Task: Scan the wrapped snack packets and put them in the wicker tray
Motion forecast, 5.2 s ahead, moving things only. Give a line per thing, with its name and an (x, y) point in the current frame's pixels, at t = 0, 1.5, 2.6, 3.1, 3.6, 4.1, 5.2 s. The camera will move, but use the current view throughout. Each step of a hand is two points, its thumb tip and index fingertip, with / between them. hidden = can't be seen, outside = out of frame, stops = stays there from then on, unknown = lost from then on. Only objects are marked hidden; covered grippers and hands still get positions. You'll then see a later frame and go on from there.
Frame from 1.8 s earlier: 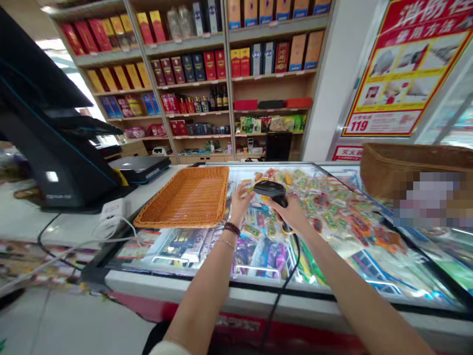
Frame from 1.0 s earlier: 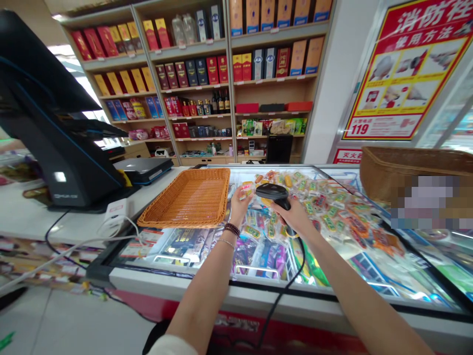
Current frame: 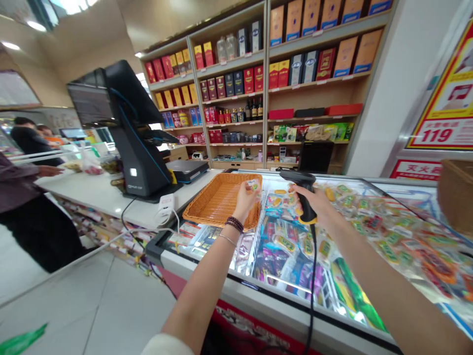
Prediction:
black handheld barcode scanner: (303, 189) (322, 204) (310, 214) (312, 214) (296, 191) (274, 192) (334, 207)
small yellow wrapped snack packet: (253, 185) (231, 200) stops
small yellow wrapped snack packet: hidden (281, 207) (275, 205) (275, 206) (254, 182) hidden (231, 203)
left hand: (260, 188)/(254, 184) (295, 210)/(289, 208) (282, 201)/(275, 200) (283, 201)/(275, 200) (261, 185)/(255, 185) unknown
right hand: (289, 186)/(296, 193) (311, 199)/(315, 207) (304, 220)/(318, 230) (304, 219)/(319, 232) (284, 190)/(291, 198) (263, 187)/(270, 194) (323, 202)/(327, 214)

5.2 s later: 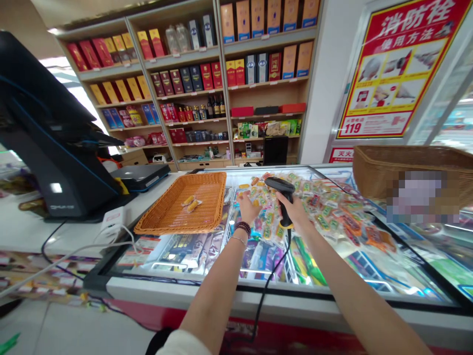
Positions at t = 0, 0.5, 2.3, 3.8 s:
black handheld barcode scanner: (283, 194) (279, 197) (267, 197) (269, 199)
left hand: (261, 207)/(251, 195) (248, 198)/(247, 196) (251, 194)/(247, 193) (252, 197)/(248, 191)
right hand: (274, 192)/(279, 201) (270, 195)/(276, 203) (262, 204)/(270, 212) (265, 206)/(272, 214)

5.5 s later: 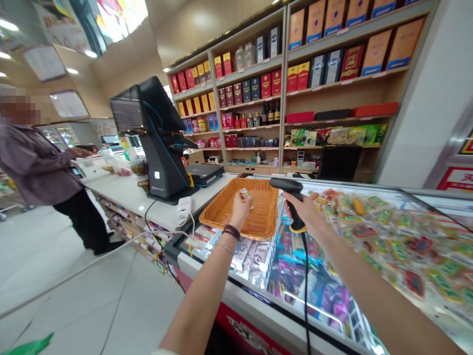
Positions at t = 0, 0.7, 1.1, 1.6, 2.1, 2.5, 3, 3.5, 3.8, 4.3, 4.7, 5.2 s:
black handheld barcode scanner: (292, 197) (351, 209) (356, 218) (346, 221) (336, 222) (334, 223) (326, 213) (274, 200) (313, 203) (374, 220) (355, 224) (345, 224)
small yellow wrapped snack packet: (245, 194) (233, 203) stops
small yellow wrapped snack packet: hidden hidden (294, 207) (301, 205) (295, 204) (294, 204) (288, 199) (266, 203) (253, 205) (233, 209) stops
left hand: (254, 196)/(247, 193) (302, 212)/(301, 203) (298, 214)/(299, 214) (305, 208)/(303, 206) (301, 207)/(296, 206) (301, 207)/(295, 205) (294, 199)/(290, 199) unknown
right hand: (280, 192)/(288, 202) (335, 203)/(340, 212) (343, 213)/(347, 223) (333, 220)/(344, 235) (331, 230)/(342, 242) (332, 232)/(343, 243) (319, 222)/(332, 233) (264, 202)/(277, 211) (300, 199)/(308, 209) (359, 213)/(368, 229) (344, 223)/(351, 235) (336, 227)/(347, 242)

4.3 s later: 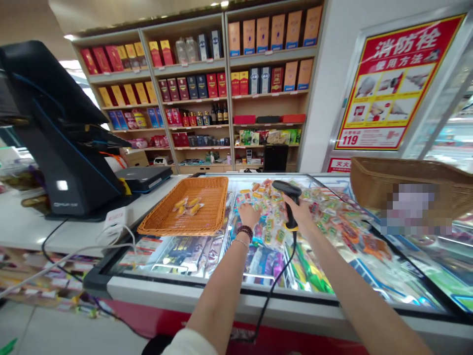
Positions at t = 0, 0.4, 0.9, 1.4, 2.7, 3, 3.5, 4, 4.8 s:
black handheld barcode scanner: (289, 197) (279, 203) (273, 204) (269, 204) (232, 198) (267, 190) (283, 197) (274, 202) (267, 205)
small yellow wrapped snack packet: hidden (249, 203) (246, 203) (245, 202) (183, 203) stops
right hand: (280, 194)/(286, 204) (272, 203)/(278, 212) (267, 208)/(275, 217) (264, 211)/(274, 220) (222, 197)/(231, 206) (258, 187)/(262, 195) (275, 196)/(280, 206) (266, 204)/(273, 214) (263, 212)/(271, 221)

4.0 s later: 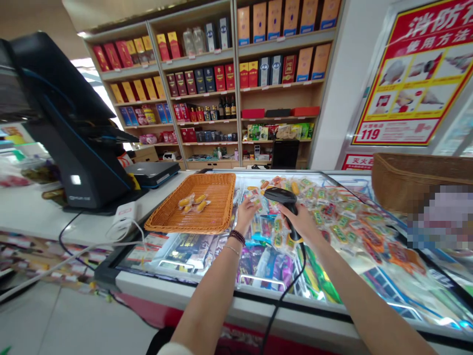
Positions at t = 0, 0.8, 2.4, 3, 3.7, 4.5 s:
black handheld barcode scanner: (285, 202) (277, 205) (241, 195) (296, 194) (282, 201) (277, 207)
green-labelled wrapped snack packet: (253, 198) (251, 199) (200, 200) (194, 211) stops
small yellow wrapped snack packet: hidden hidden hidden (253, 197) (246, 199) (243, 200)
left hand: (264, 204)/(258, 198) (262, 204)/(259, 199) (204, 193)/(198, 193) (272, 202)/(264, 198) (254, 200)/(245, 195) (251, 195)/(244, 195)
right hand: (276, 204)/(283, 215) (272, 212)/(281, 223) (230, 194)/(240, 202) (286, 191)/(290, 200) (274, 204)/(283, 214) (277, 214)/(281, 219)

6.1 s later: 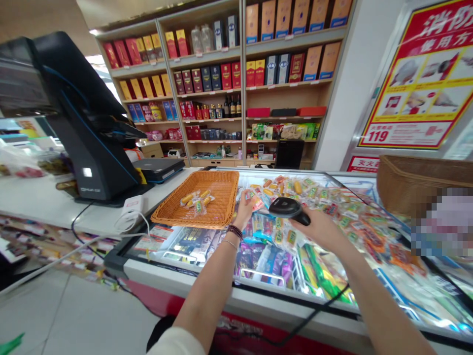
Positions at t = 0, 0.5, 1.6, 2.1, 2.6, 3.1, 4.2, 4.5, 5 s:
black handheld barcode scanner: (290, 210) (293, 212) (240, 192) (317, 190) (290, 201) (286, 204) stops
small yellow wrapped snack packet: (253, 201) (255, 202) (183, 193) (180, 207) stops
small clear wrapped snack packet: hidden hidden hidden (275, 212) (257, 199) stops
right hand: (291, 220)/(294, 221) (294, 222)/(300, 225) (228, 190)/(239, 198) (305, 185)/(310, 194) (281, 203)/(288, 212) (279, 210)/(287, 221) (282, 215)/(289, 225) stops

